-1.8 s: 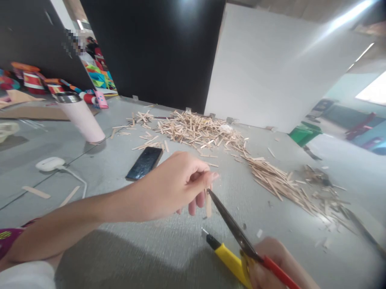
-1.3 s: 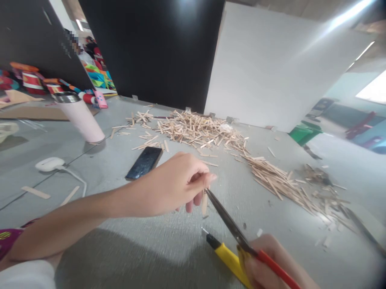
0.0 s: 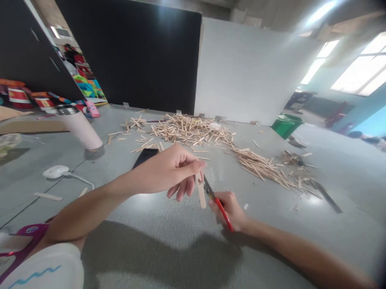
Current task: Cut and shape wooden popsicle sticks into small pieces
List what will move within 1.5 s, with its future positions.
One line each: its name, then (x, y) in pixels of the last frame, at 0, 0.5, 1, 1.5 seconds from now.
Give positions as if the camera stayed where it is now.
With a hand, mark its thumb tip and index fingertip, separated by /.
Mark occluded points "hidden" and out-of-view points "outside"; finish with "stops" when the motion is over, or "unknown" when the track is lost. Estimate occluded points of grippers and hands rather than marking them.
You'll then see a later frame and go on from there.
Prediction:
red and yellow scissors: (217, 201) (217, 200) (218, 195) (222, 183)
wooden popsicle stick: (201, 193) (201, 202) (206, 200) (202, 183)
left hand: (210, 164)/(198, 185) (211, 182)/(198, 198) (211, 182)/(203, 194) (206, 166)/(195, 178)
right hand: (203, 206)/(221, 211) (205, 200)/(221, 209) (208, 198)/(223, 205) (217, 191)/(212, 196)

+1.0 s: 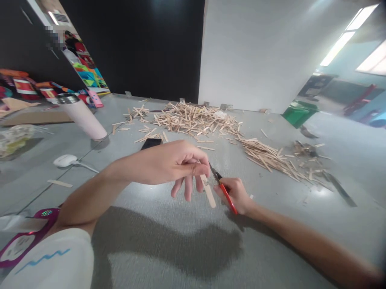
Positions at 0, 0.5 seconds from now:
red and yellow scissors: (221, 185) (226, 174)
wooden popsicle stick: (208, 191) (204, 173)
left hand: (214, 172)/(204, 185) (209, 155)/(197, 168)
right hand: (210, 188)/(226, 195) (220, 181)/(215, 186)

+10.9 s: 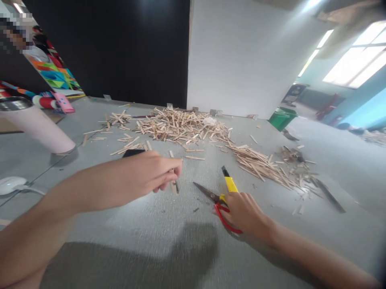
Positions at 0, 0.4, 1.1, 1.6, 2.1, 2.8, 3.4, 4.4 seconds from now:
red and yellow scissors: (218, 201) (237, 192) (234, 188) (243, 190) (243, 190) (243, 190) (239, 193) (231, 210)
wooden popsicle stick: (174, 185) (189, 174) (197, 181) (201, 184) (203, 187) (209, 193) (210, 200) (210, 200)
wooden popsicle stick: hidden hidden (176, 162) (177, 162) (173, 162) (174, 167) (180, 164) (215, 160)
left hand: (174, 175)/(167, 188) (185, 173)/(185, 174) (170, 172)/(170, 168) (175, 166)/(175, 162) (171, 170)/(172, 166) (176, 176)/(176, 172) (179, 171)/(177, 170) (209, 172)/(198, 192)
right hand: (217, 205)/(227, 210) (243, 200)/(250, 205) (238, 190)/(232, 191) (223, 196)/(207, 189) unknown

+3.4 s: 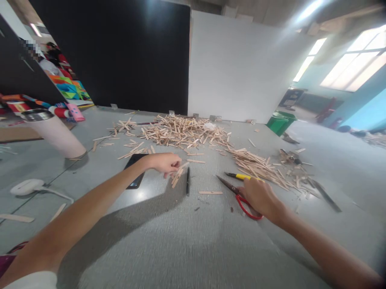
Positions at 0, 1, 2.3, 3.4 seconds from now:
red and yellow scissors: (238, 193) (225, 202) (228, 220) (228, 224)
wooden popsicle stick: (182, 166) (210, 159) (199, 171) (216, 195)
left hand: (180, 173)/(179, 173) (206, 170)/(197, 186) (203, 171)/(201, 179) (212, 197)/(208, 201)
right hand: (242, 188)/(246, 193) (244, 214)/(224, 223) (233, 247)/(214, 236) (235, 255)/(216, 237)

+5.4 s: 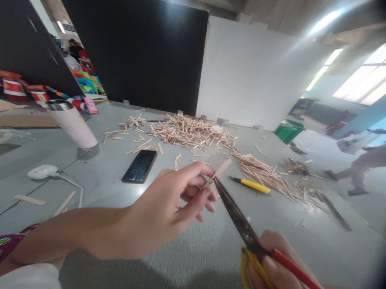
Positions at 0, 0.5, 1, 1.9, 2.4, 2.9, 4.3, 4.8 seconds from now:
red and yellow scissors: hidden hidden (247, 238) (251, 223) (249, 228) (248, 235) hidden hidden
wooden popsicle stick: (218, 173) (216, 173) (212, 168) (210, 169) (210, 165) (212, 165) (214, 170) (214, 169)
left hand: (213, 191)/(216, 187) (209, 192)/(207, 191) (216, 181)/(211, 180) (210, 182)/(209, 179) (209, 166)/(198, 184) (209, 169)/(208, 183) (208, 182)/(206, 195) (207, 184)/(210, 192)

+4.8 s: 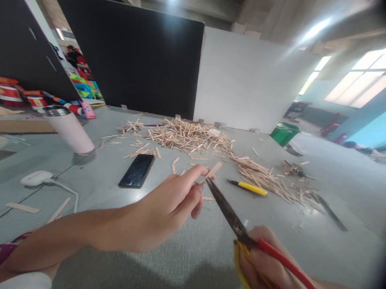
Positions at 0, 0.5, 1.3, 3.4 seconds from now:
left hand: (204, 188)/(206, 195) (202, 187)/(203, 197) (196, 185)/(204, 192) (200, 187)/(208, 189)

